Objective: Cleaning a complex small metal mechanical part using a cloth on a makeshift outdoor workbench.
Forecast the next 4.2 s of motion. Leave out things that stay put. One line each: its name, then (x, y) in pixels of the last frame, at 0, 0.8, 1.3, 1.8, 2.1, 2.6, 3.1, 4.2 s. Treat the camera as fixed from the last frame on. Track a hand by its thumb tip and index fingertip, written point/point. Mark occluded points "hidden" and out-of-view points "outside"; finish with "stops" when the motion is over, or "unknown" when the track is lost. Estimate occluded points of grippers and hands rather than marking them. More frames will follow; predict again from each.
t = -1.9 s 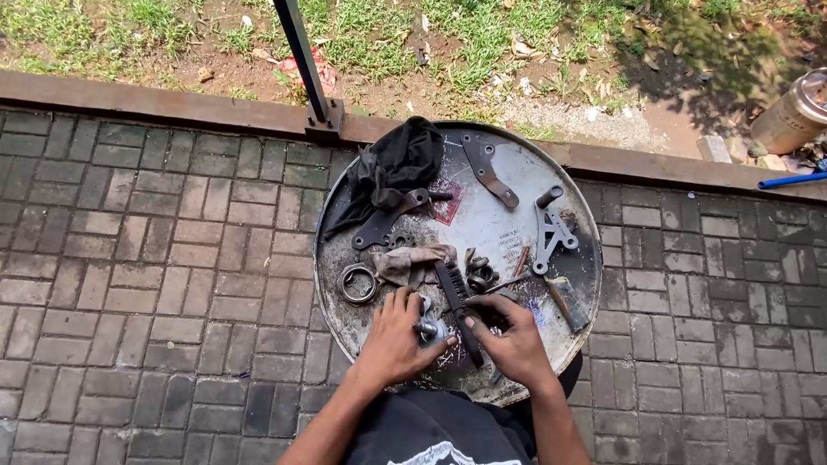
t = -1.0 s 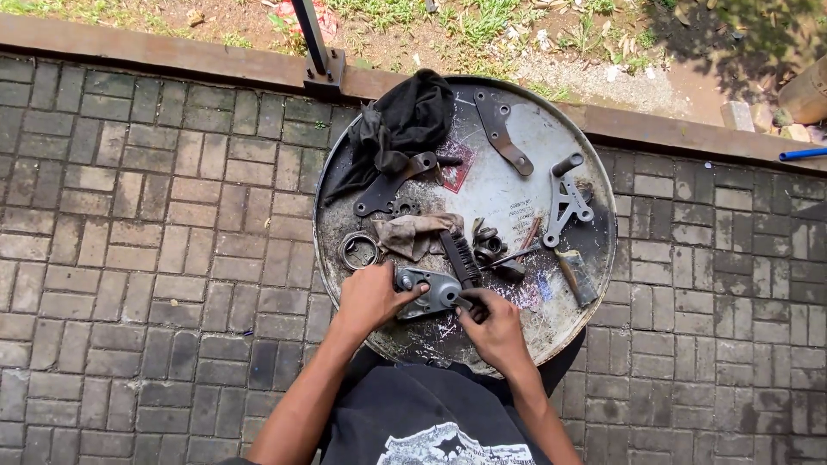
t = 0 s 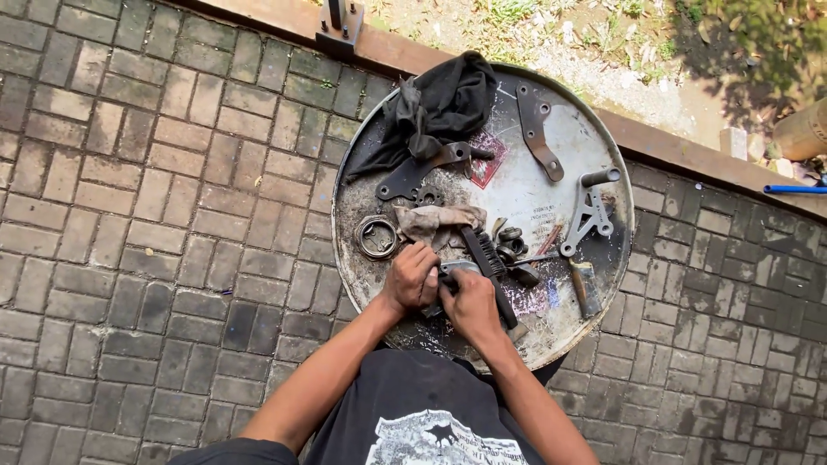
silver metal bracket with round bosses: (446, 276) (455, 277) (450, 284) (451, 288) (454, 283) (460, 286) stops
small dark abrasive cloth: (447, 280) (450, 280) (463, 296) (456, 310) (458, 310) (463, 304) (458, 310) (465, 304)
left hand: (436, 272)/(435, 273) (434, 250)/(445, 253) (433, 251)/(442, 252) (437, 272)/(443, 268) (440, 277)/(448, 278) (446, 276)/(451, 271) (445, 276)/(452, 271) (449, 282)/(465, 271)
right hand: (437, 290)/(444, 288) (441, 287)/(440, 283) (446, 303)/(448, 295) (444, 309)/(447, 299) stops

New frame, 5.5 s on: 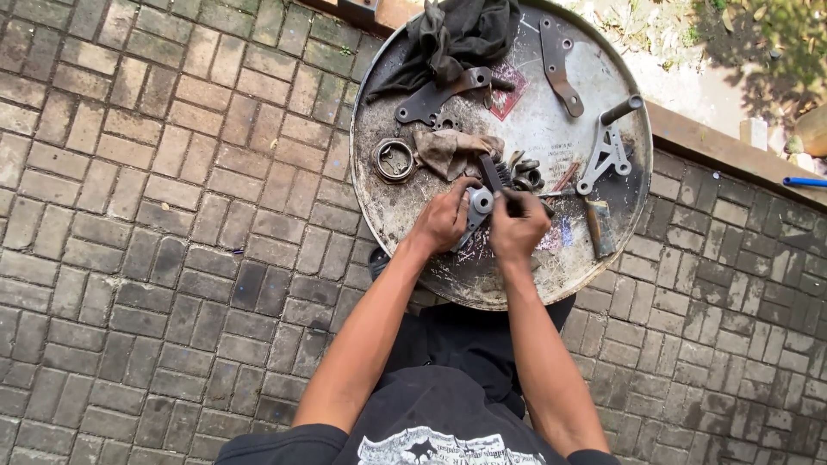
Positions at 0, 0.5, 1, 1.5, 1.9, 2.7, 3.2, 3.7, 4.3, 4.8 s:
small dark abrasive cloth: (513, 205) (484, 238) (479, 239) hidden hidden hidden hidden (485, 241) (483, 230) (483, 229)
right hand: (498, 195)/(501, 195) (469, 238)/(469, 234) (469, 240)/(462, 237) (469, 244)/(462, 244) (474, 240)/(465, 245) (475, 238)/(469, 246) (483, 238)/(475, 237) (467, 245)/(469, 236) stops

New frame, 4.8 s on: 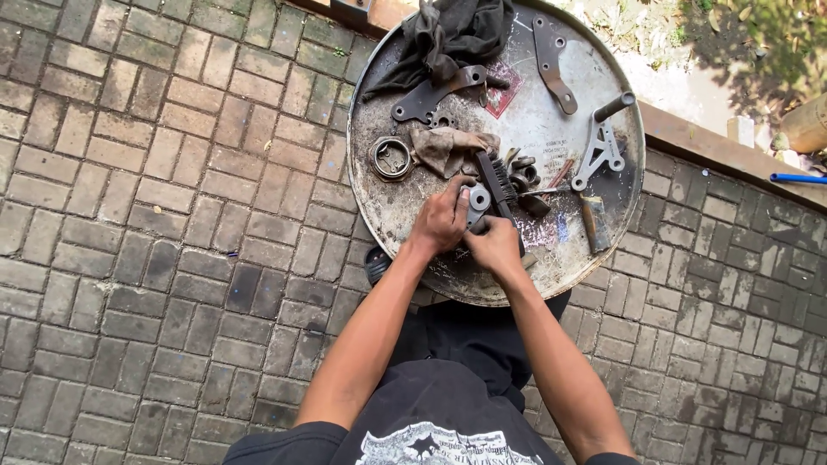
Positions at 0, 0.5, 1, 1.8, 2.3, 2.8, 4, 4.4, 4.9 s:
silver metal bracket with round bosses: (476, 208) (476, 204) (476, 205) (476, 201) (473, 207) (456, 224) (474, 188) stops
small dark abrasive cloth: (479, 226) (483, 223) (485, 223) (484, 229) (489, 230) (463, 260) (474, 220) (487, 213) (474, 226)
left hand: (464, 196)/(477, 189) (463, 197)/(477, 193) (465, 198)/(475, 193) (468, 195)/(476, 196) (472, 199)/(479, 194) (446, 210)/(463, 210) (470, 226)/(474, 222) (491, 212)/(490, 216) (467, 204)/(465, 203)
right hand: (464, 236)/(466, 237) (464, 236)/(467, 236) (468, 231)/(469, 231) (467, 238)/(469, 236) (472, 236)/(479, 216) (453, 263)/(450, 258) (482, 226)/(484, 225) (488, 221)/(492, 221) (476, 234)/(473, 228)

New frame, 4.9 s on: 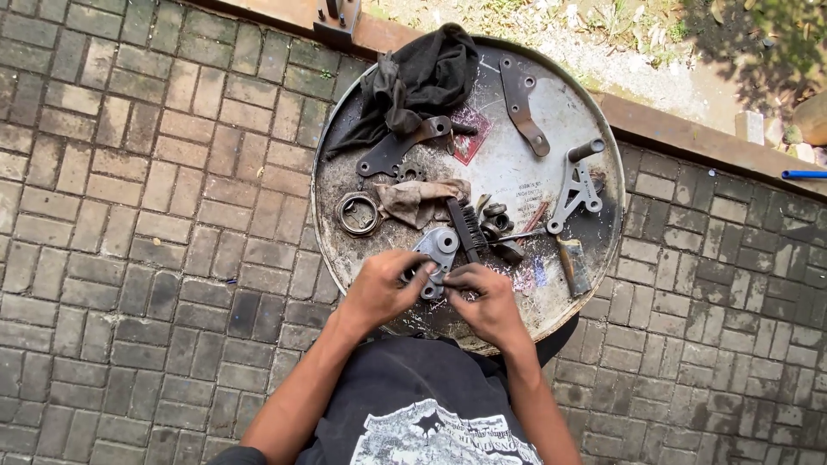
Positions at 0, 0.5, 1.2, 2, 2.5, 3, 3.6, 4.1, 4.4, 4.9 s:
silver metal bracket with round bosses: (434, 258) (436, 259) (435, 256) (467, 256) (482, 258) (475, 255) (479, 258) (481, 257) (485, 257) (471, 239)
small dark abrasive cloth: (446, 283) (436, 295) (430, 292) (477, 288) (496, 285) (493, 290) (492, 288) (492, 272) (496, 277) (490, 262)
left hand: (433, 269)/(433, 265) (428, 273)/(430, 265) (430, 275)/(431, 265) (478, 235)/(466, 240) (508, 242)/(498, 247) (515, 250)/(504, 254) (512, 245)/(505, 248) (511, 239)/(509, 245) (512, 227)/(511, 230) (501, 211)/(496, 214)
right hand: (448, 291)/(445, 285) (431, 306)/(434, 305) (420, 302)/(424, 297) (453, 285)/(468, 268) (477, 278)/(486, 272) (473, 284)/(488, 288) (469, 284)/(490, 269) (473, 285)/(483, 283) (472, 273)/(489, 260) (471, 251)/(486, 234)

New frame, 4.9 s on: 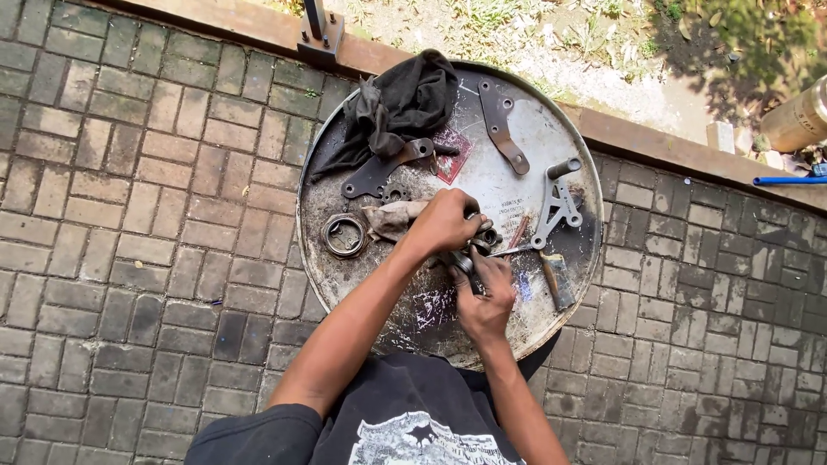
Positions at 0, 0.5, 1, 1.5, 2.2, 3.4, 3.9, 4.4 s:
silver metal bracket with round bosses: (455, 257) (467, 264) (456, 250) (455, 257) (452, 246) (459, 266) (449, 258) (429, 246)
small dark abrasive cloth: (474, 278) (481, 283) (478, 270) (467, 268) (472, 267) (477, 261) (467, 269) (456, 264)
left hand: (483, 228)/(479, 231) (493, 240)/(490, 241) (474, 209)/(472, 210) (489, 230)/(488, 233) (466, 204)/(463, 206) (480, 239)/(475, 244) (461, 220)/(459, 222) (450, 202)/(446, 207)
right hand: (456, 268)/(470, 251) (462, 279)/(473, 258) (452, 261)/(470, 248) (462, 281)/(468, 273) (448, 260)/(471, 244) (462, 288)/(474, 288) (446, 278)/(453, 252) (434, 260)/(448, 246)

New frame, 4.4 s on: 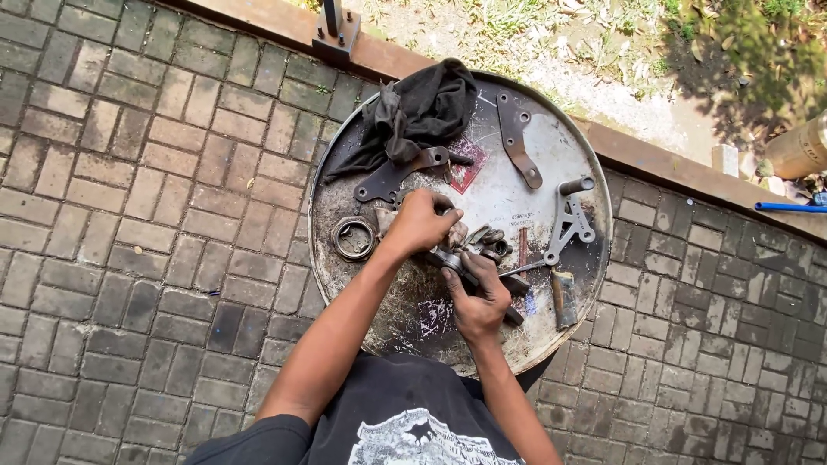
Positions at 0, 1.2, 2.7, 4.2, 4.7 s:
silver metal bracket with round bosses: (441, 257) (435, 252) (430, 254) (444, 267) (446, 273)
left hand: (465, 215)/(460, 219) (441, 206)/(439, 211) (435, 206)/(436, 207) (470, 228)/(466, 228) (471, 236)/(468, 236)
right hand: (445, 271)/(461, 259) (431, 267)/(445, 246) (425, 265)/(438, 245) (453, 287)/(459, 276) (466, 293)/(459, 265)

